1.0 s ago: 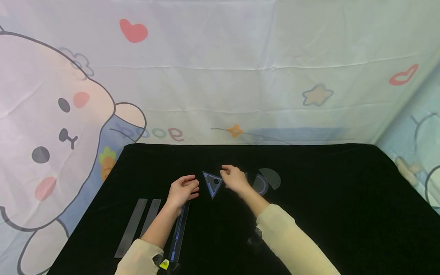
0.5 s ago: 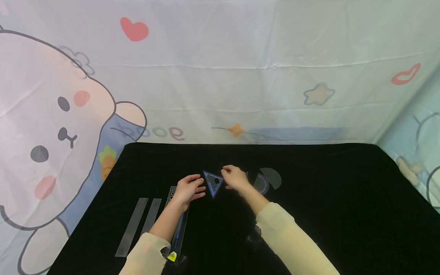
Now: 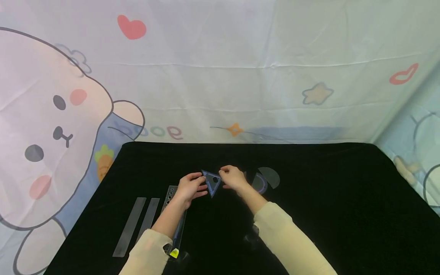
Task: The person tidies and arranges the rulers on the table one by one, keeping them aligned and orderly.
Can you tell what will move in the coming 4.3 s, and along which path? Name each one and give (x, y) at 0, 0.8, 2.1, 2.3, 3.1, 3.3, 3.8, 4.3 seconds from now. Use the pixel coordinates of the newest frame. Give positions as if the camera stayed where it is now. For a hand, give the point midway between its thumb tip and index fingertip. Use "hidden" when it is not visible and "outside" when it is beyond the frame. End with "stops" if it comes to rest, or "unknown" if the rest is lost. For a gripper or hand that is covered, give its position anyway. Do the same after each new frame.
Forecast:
blue triangle ruler with round hole: (212, 182) (211, 181) (205, 179) (206, 180) (208, 195) (207, 199) (208, 208) (209, 220)
left hand: (203, 173) (203, 174) (202, 178) (202, 179) (200, 188) (200, 192) (201, 201) (202, 212)
right hand: (219, 168) (218, 169) (211, 176) (211, 177) (211, 188) (211, 191) (212, 199) (214, 210)

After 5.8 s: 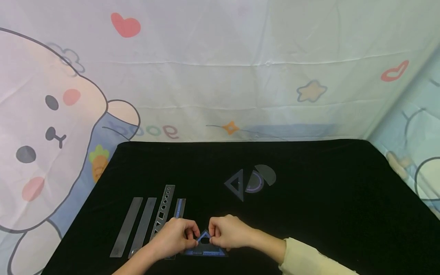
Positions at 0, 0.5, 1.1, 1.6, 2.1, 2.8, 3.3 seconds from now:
left hand: (198, 235) (197, 235) (197, 235) (198, 235) (197, 234) (202, 216) (207, 197)
right hand: (211, 233) (210, 234) (211, 234) (212, 234) (211, 234) (212, 221) (217, 206)

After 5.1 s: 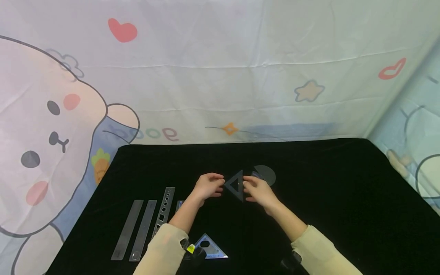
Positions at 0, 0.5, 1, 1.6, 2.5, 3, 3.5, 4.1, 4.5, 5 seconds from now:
clear triangle ruler with triangular cutout: (235, 185) (236, 185) (235, 185) (233, 185) (234, 190) (232, 200) (234, 208) (237, 205) (238, 209) (241, 220)
left hand: (222, 176) (224, 175) (224, 175) (224, 176) (226, 180) (228, 187) (232, 194) (229, 193) (230, 199) (233, 209)
right hand: (241, 177) (240, 177) (240, 177) (238, 177) (243, 180) (241, 184) (237, 197) (242, 197) (243, 202) (245, 210)

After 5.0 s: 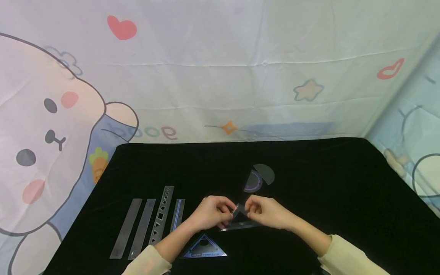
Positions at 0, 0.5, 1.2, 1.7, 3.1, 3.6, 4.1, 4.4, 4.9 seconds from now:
clear triangle ruler with triangular cutout: (240, 218) (247, 230) (253, 241) stops
left hand: (232, 208) (238, 219) (244, 228) (246, 230) (245, 231) (246, 230) (246, 216) (246, 202) (244, 186)
right hand: (245, 209) (250, 220) (257, 229) (259, 231) (259, 233) (259, 231) (256, 215) (256, 203) (263, 183)

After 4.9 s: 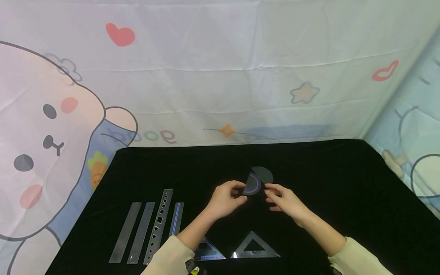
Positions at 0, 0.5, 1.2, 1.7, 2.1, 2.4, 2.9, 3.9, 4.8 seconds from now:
left hand: (242, 188) (242, 180) (241, 175) (244, 175) (244, 176) (244, 175) (242, 176) (241, 181) (246, 189)
right hand: (262, 185) (262, 180) (259, 177) (256, 178) (255, 177) (255, 177) (254, 176) (255, 176) (254, 188)

